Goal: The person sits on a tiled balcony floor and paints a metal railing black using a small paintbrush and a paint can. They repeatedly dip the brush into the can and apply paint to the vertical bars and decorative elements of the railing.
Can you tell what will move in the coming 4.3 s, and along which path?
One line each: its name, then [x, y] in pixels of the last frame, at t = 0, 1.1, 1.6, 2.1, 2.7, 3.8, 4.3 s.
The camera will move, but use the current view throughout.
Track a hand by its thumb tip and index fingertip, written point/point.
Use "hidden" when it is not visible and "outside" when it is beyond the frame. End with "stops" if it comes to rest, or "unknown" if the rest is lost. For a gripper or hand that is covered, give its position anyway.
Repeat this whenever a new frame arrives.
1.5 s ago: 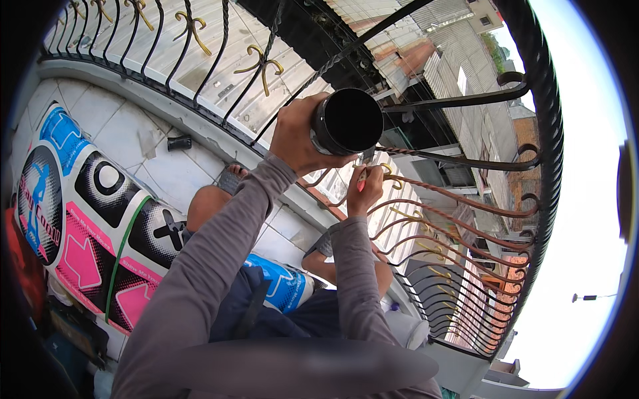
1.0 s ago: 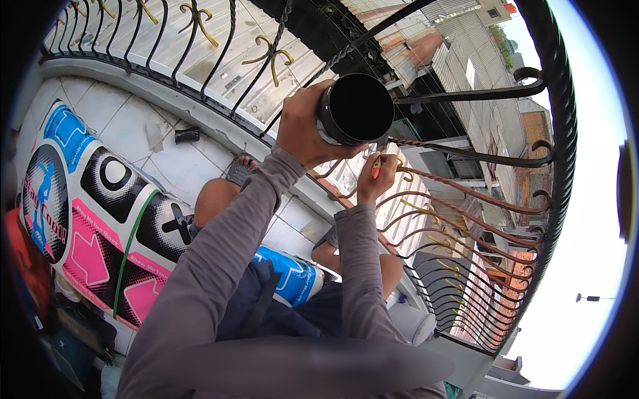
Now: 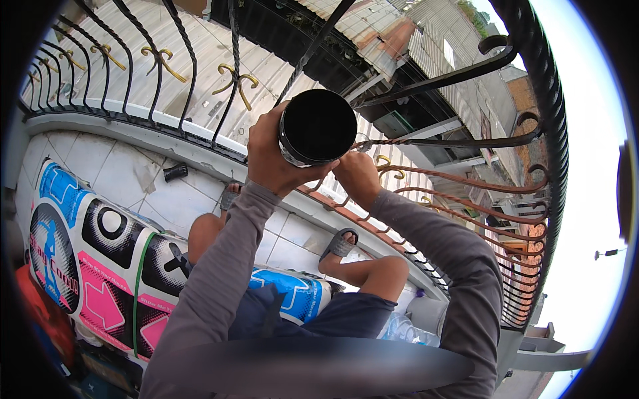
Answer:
black paint can: [316, 128] [314, 127] [309, 128] [307, 129] [303, 129] [281, 120] [277, 117]
small red-handled paintbrush: hidden [363, 144] [373, 145] [376, 143] [381, 140] [383, 141] [383, 147]
left hand: [326, 157]/[299, 106] [327, 162]/[293, 102] [322, 163]/[289, 104] [316, 155]/[288, 105] [318, 160]/[285, 104] [305, 149]/[272, 104] [302, 148]/[272, 102]
right hand: [347, 168]/[347, 165] [335, 161]/[336, 158] [346, 159]/[347, 151] [352, 153]/[353, 149] [357, 154]/[357, 148] stops

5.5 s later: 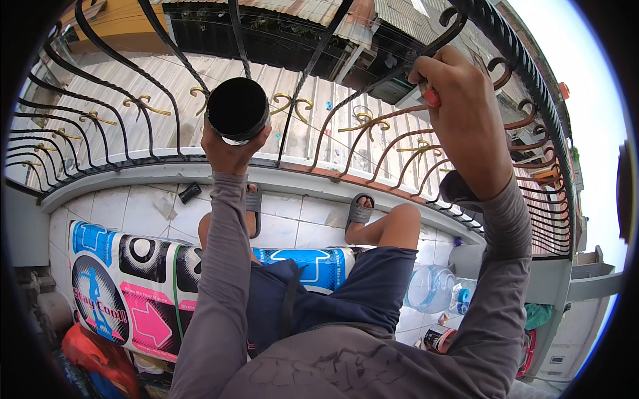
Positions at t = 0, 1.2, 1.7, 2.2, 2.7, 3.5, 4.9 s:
black paint can: [238, 111] [236, 130] [231, 131] [183, 161] [158, 216] [161, 212] [188, 197]
small red-handled paintbrush: [431, 92] [341, 138] [341, 134] [338, 131] [335, 134] [322, 131] [330, 130]
left hand: [268, 129]/[230, 101] [262, 150]/[226, 112] [255, 146]/[217, 113] [204, 166]/[170, 145] [173, 212]/[140, 206] [178, 207]/[145, 200] [216, 199]/[182, 192]
right hand: [427, 88]/[425, 85] [348, 138]/[348, 142] [346, 136]/[347, 140] [341, 132]/[340, 136] [336, 131]/[337, 135] [325, 132]/[324, 135] [338, 126]/[334, 127]

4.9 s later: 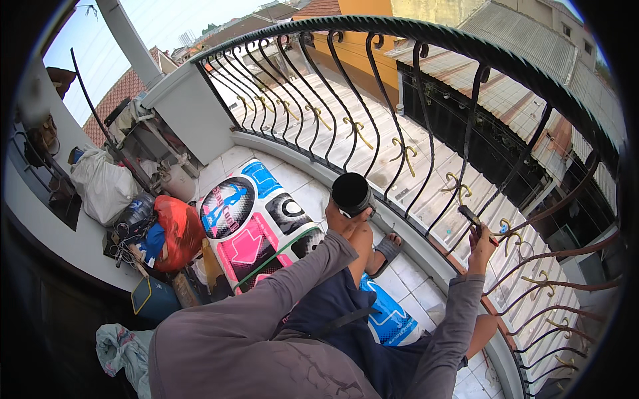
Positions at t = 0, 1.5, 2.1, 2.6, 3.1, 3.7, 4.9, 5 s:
black paint can: [351, 195] [480, 223] [467, 211] [460, 206] [421, 189] [439, 192] stops
small red-handled paintbrush: [476, 223] hidden [482, 250] [476, 247] [471, 237] [480, 231] stops
left hand: [367, 208]/[350, 189] [471, 248]/[480, 205] [463, 235]/[465, 193] [456, 231]/[458, 187] [427, 215]/[423, 184] [439, 217]/[434, 175] stops
right hand: [483, 223]/[481, 223] [484, 240]/[487, 238] [471, 246]/[476, 241] [465, 243]/[469, 236] [469, 240]/[472, 236] [479, 232]/[480, 230] stops

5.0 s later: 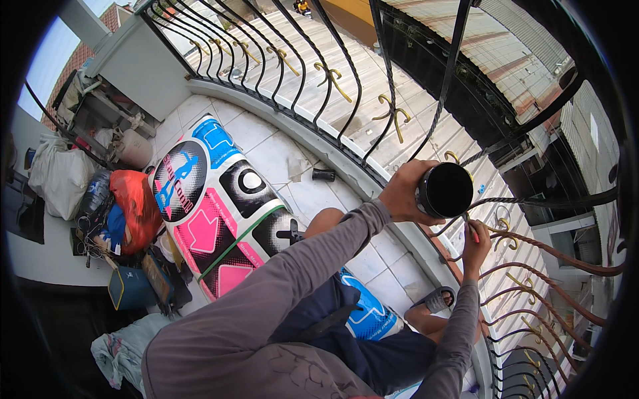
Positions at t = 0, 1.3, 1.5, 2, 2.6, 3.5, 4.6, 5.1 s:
black paint can: [443, 191] [435, 191] [432, 188] [424, 185] [416, 179] [405, 169] [418, 177] [418, 178]
small red-handled paintbrush: [470, 227] [466, 221] [465, 222] [467, 220] [475, 219] [478, 216] [470, 218] [463, 223]
left hand: [438, 221]/[439, 165] [432, 221]/[435, 166] [430, 220]/[433, 166] [425, 219]/[423, 171] [420, 214]/[418, 173] [403, 196]/[406, 158] [420, 211]/[421, 178] [422, 211]/[425, 179]

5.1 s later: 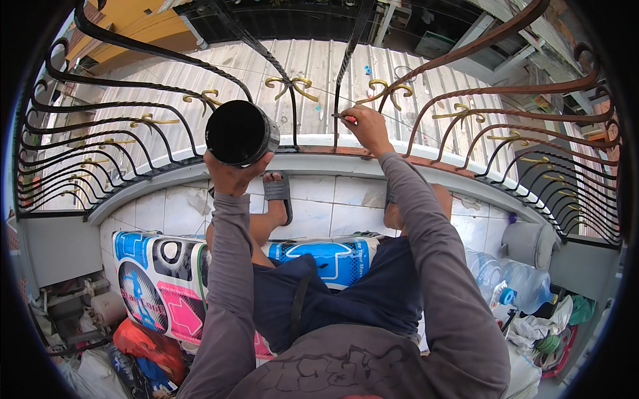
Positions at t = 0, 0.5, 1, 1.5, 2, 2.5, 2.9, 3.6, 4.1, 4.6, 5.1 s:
small red-handled paintbrush: [344, 118] [350, 108] [342, 111] [346, 124] [356, 109] [349, 125] [349, 131] [344, 103] [356, 116] [361, 104] [355, 111]
left hand: [272, 154]/[247, 129] [275, 154]/[240, 123] [269, 153]/[230, 122] stops
right hand: [343, 119]/[344, 114] [348, 111]/[351, 105] [341, 113]/[343, 108] [344, 126]/[344, 122] [354, 111]/[356, 105] [349, 125]/[349, 119] [347, 131]/[348, 125] [342, 106]/[346, 101] [358, 116]/[360, 111] [357, 106]/[360, 102] [354, 109]/[356, 105]

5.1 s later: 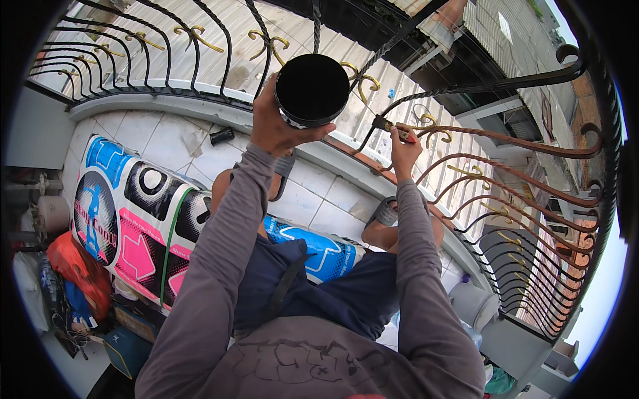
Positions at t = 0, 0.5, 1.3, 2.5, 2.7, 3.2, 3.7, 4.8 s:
black paint can: [312, 92] [313, 93] [309, 94] [239, 119] [239, 116] [246, 117] stops
small red-handled paintbrush: [393, 130] [391, 142] [377, 150] [360, 162] [356, 166] [352, 160] stops
left hand: [332, 131]/[307, 80] [333, 131]/[307, 80] [330, 129]/[314, 93] [257, 131]/[231, 98] [258, 127]/[233, 95] [266, 131]/[239, 95] [267, 130]/[244, 99] [262, 132]/[243, 106]
right hand: [394, 128]/[396, 125] [393, 137]/[395, 137] [379, 148]/[380, 150] [365, 163]/[363, 163] [359, 164]/[357, 164] [356, 159]/[355, 159] [355, 164]/[352, 165] [357, 159]/[356, 160]

